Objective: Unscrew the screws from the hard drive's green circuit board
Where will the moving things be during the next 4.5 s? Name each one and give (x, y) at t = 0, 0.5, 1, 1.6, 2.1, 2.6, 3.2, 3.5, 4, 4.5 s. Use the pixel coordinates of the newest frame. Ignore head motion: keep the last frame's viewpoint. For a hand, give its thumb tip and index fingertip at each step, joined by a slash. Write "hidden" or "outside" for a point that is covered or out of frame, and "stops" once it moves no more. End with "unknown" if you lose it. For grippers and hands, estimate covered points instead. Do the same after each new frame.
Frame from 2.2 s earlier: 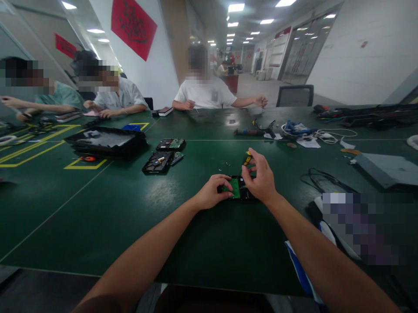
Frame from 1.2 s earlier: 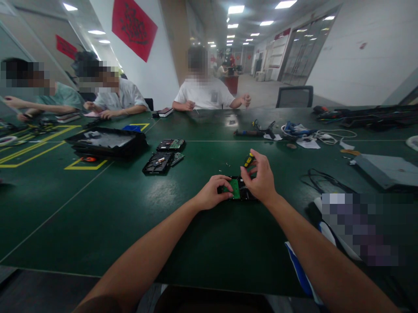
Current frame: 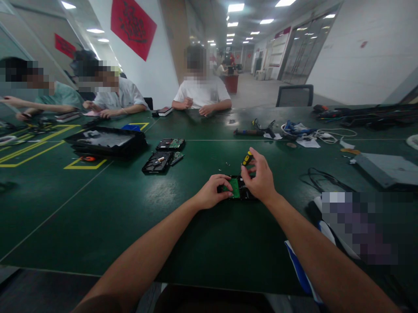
left hand: (231, 195)/(231, 190) (231, 195)/(232, 190) (231, 195)/(231, 190) (231, 195)/(231, 190) (231, 195)/(231, 190) (231, 195)/(231, 191) (230, 195)/(231, 191) (231, 195)/(232, 189) (233, 193)/(232, 179) (233, 194)/(232, 178)

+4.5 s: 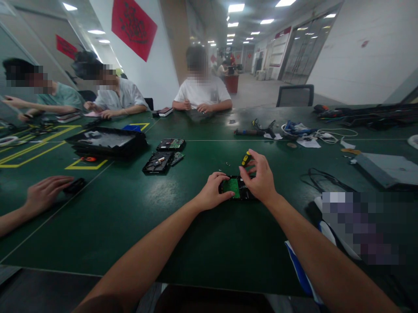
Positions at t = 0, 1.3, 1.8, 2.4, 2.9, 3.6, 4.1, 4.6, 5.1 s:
left hand: (233, 194)/(232, 178) (234, 194)/(233, 180) (233, 193)/(234, 184) (233, 198)/(238, 189) (234, 201)/(237, 188) (231, 196)/(237, 188) (232, 196)/(236, 182) (233, 196)/(232, 179) (232, 196)/(231, 179)

